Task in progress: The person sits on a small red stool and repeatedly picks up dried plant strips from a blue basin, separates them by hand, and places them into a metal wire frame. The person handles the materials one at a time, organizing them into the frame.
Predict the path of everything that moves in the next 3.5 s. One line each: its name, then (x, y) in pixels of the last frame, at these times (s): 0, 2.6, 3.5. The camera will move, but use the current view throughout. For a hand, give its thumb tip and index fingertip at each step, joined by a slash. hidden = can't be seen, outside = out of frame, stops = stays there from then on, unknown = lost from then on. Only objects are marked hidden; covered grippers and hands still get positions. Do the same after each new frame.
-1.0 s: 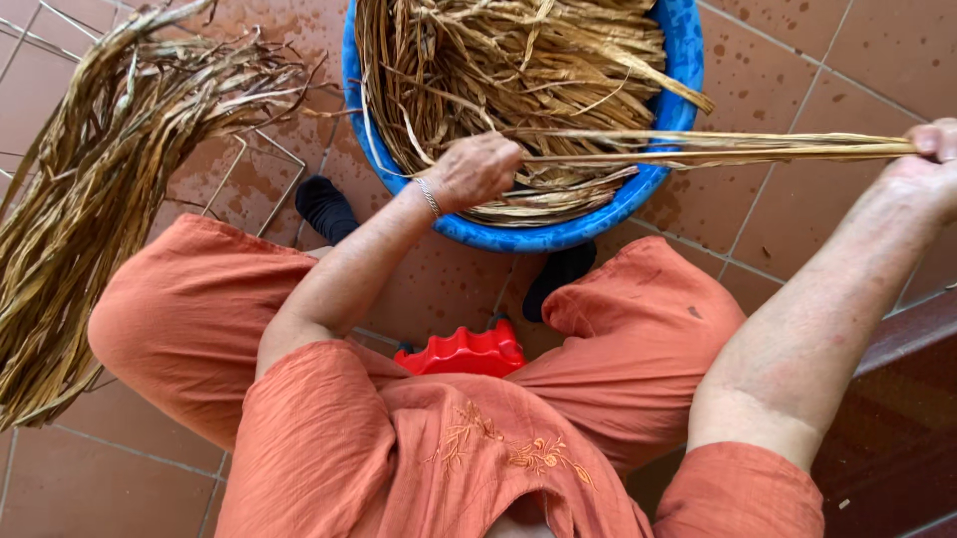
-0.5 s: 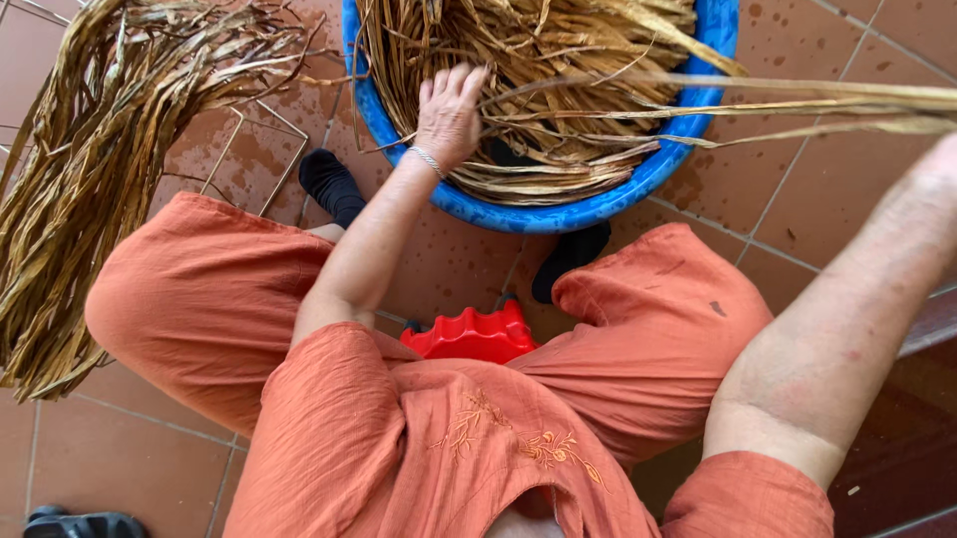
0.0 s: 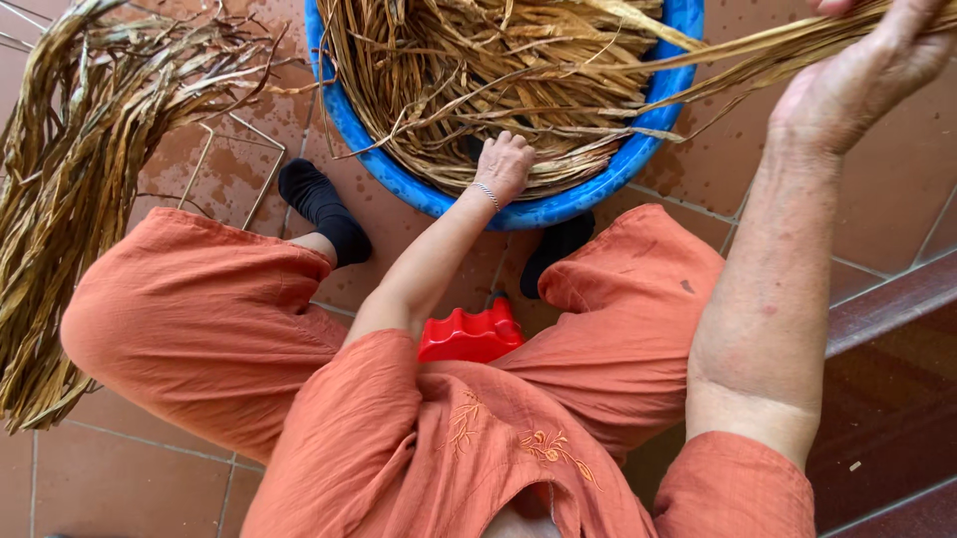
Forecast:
bundle of dried plant strips: (778, 48) hidden (717, 35)
left hand: (536, 152)/(541, 147) (530, 153)/(532, 146) (568, 88)/(586, 88)

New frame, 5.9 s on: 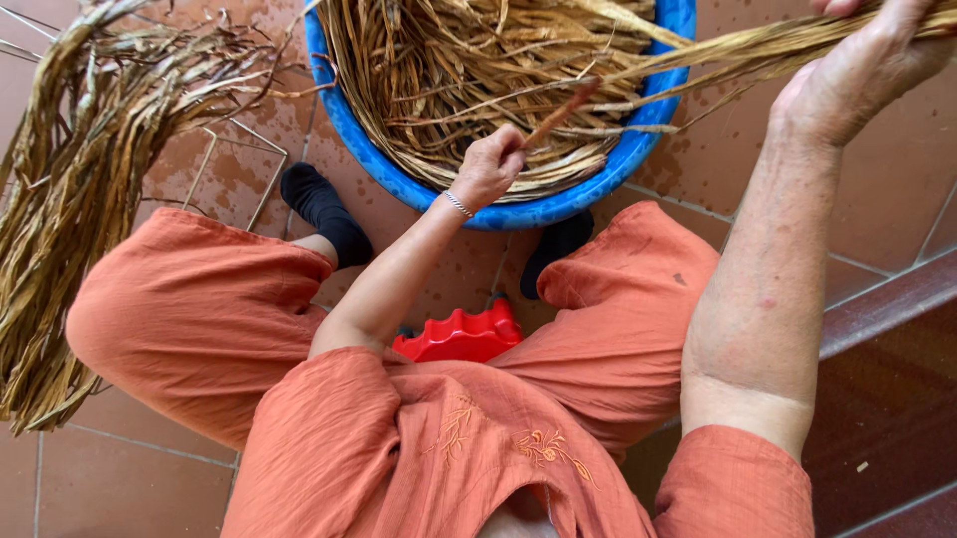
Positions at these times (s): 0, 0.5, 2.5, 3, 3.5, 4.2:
bundle of dried plant strips: (778, 45) (699, 41) hidden hidden hidden (657, 32)
single dried plant strip: (556, 117) (632, 43) (613, 126) hidden hidden hidden
single dried plant strip: hidden hidden hidden hidden (547, 151) (606, 18)
left hand: (529, 146)/(527, 141) (598, 94)/(608, 80) (446, 144)/(444, 140) (452, 118)/(470, 87) (534, 162)/(534, 160) (577, 58)/(592, 63)
right hand: outside/(891, 0) outside unknown

